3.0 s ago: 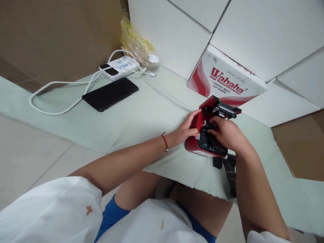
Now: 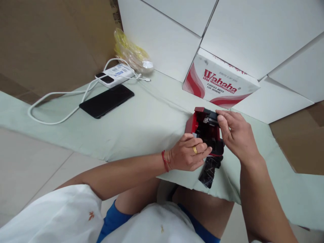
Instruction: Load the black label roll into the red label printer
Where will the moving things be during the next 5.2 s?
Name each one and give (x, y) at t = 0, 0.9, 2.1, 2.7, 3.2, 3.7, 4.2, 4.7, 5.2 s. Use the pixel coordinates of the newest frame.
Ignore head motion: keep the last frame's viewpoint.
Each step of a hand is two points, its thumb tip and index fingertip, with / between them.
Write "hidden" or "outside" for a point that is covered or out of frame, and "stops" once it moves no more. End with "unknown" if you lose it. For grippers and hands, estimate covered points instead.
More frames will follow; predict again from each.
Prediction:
black label roll: (212, 165) (212, 165) (212, 165) (212, 165) (211, 166) (253, 161) (204, 128) (204, 132) (204, 134)
black label roll: (205, 133) hidden (201, 128) (247, 160) (224, 166) stops
left hand: (202, 157)/(212, 151) (195, 141)/(202, 122) (193, 137)/(196, 111) (193, 136)/(197, 112) (193, 136)/(197, 112) (193, 136)/(198, 112) (194, 137)/(199, 120) (201, 155)/(210, 150) (207, 159)/(212, 151)
right hand: (217, 118)/(211, 112) (203, 159)/(197, 147) (204, 128)/(203, 126) (248, 162)/(244, 157) (218, 157)/(215, 154) (251, 164)/(242, 151) (208, 131)/(203, 122) (210, 125)/(206, 124) (213, 113)/(212, 104)

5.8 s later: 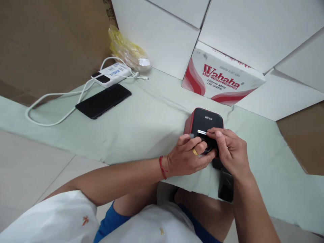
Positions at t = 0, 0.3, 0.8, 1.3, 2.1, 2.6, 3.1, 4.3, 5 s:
black label roll: hidden hidden hidden (203, 130) (234, 163) (210, 173) stops
black label roll: (226, 184) (226, 184) (226, 184) (226, 184) (226, 184) (230, 164) (209, 127) (204, 135) hidden
left hand: (208, 157)/(214, 154) (193, 137)/(195, 120) (192, 136)/(189, 104) (191, 136)/(192, 110) (190, 135)/(193, 110) unknown
right hand: (215, 133)/(204, 136) (213, 134)/(204, 136) (208, 162)/(202, 152) (217, 139)/(211, 136) (239, 166)/(234, 159) (230, 165)/(227, 161) (210, 129)/(205, 121) (218, 121)/(212, 115) (210, 146)/(202, 138)

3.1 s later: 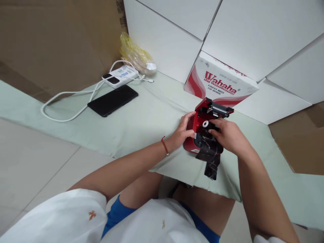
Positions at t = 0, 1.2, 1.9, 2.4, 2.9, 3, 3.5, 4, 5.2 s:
black label roll: (212, 167) (212, 167) (212, 167) (212, 167) (212, 167) (212, 167) (212, 167) (212, 167) (206, 125)
black label roll: (211, 126) (206, 133) hidden hidden (203, 131) (204, 127) (204, 126) (242, 157) (226, 162)
left hand: (192, 135)/(195, 112) (204, 153)/(213, 148) (196, 135)/(197, 114) (193, 136)/(194, 107) (195, 135)/(196, 111) stops
right hand: (211, 129)/(206, 122) (219, 121)/(213, 116) (212, 143)/(204, 136) (203, 161)/(200, 146) (212, 130)/(208, 124) (208, 127)/(205, 123) (205, 129)/(203, 125) (243, 159)/(241, 155) (209, 128)/(206, 120)

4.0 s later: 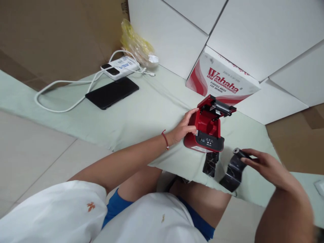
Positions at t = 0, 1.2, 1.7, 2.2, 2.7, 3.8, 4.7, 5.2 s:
black label roll: (212, 161) (207, 123) (206, 125) (207, 130) hidden (207, 127) (250, 166) (217, 161)
black label roll: (240, 155) (226, 159) (226, 159) (226, 159) (226, 159) (226, 159) (226, 159) (231, 155)
right hand: (241, 157)/(240, 153) (210, 126)/(207, 117) (205, 125)/(203, 117) (222, 113)/(214, 107) (216, 134)/(206, 130) (220, 139)/(214, 132) (248, 168)/(243, 164) (228, 155)/(226, 149)

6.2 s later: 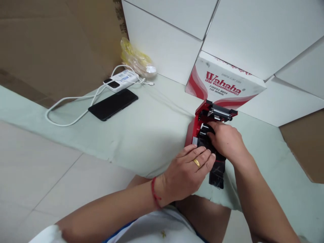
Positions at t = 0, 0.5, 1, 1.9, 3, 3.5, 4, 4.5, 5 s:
black label roll: (218, 173) (218, 173) (218, 173) (218, 173) (218, 173) (218, 173) (218, 169) (209, 131) (204, 126)
black label roll: (208, 130) (203, 130) (206, 138) hidden (209, 125) (232, 163) (226, 177) stops
left hand: (206, 167)/(215, 157) (208, 163)/(214, 157) (210, 168)/(216, 159) (200, 141)/(197, 108) (198, 140)/(193, 110) (197, 139)/(195, 110) (198, 140)/(196, 111) (198, 140)/(195, 110) (197, 139)/(198, 114)
right hand: (210, 133)/(206, 125) (206, 132)/(202, 128) (223, 123)/(216, 116) (219, 167)/(203, 156) (215, 137)/(215, 132) (232, 156)/(230, 152) (228, 165)/(222, 160) (212, 133)/(209, 126) (206, 131)/(202, 122)

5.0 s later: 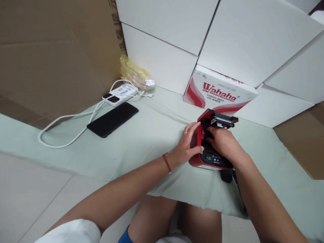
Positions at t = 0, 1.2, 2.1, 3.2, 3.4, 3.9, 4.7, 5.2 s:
black label roll: (209, 135) hidden (212, 146) (242, 168) (225, 179) stops
black label roll: (238, 182) (238, 182) (238, 182) (238, 182) (238, 182) (272, 189) (210, 135) (209, 130)
left hand: (203, 149)/(201, 123) (207, 161)/(213, 145) (201, 152)/(196, 118) (201, 149)/(199, 122) (200, 149)/(199, 122) (200, 149)/(199, 122) (202, 154)/(205, 131) (210, 166)/(219, 160)
right hand: (209, 139)/(205, 130) (223, 153)/(213, 148) (221, 168)/(215, 162) (248, 160)/(245, 154) (243, 164)/(240, 161) (262, 195)/(249, 181) (215, 138)/(209, 133) (211, 135)/(208, 129)

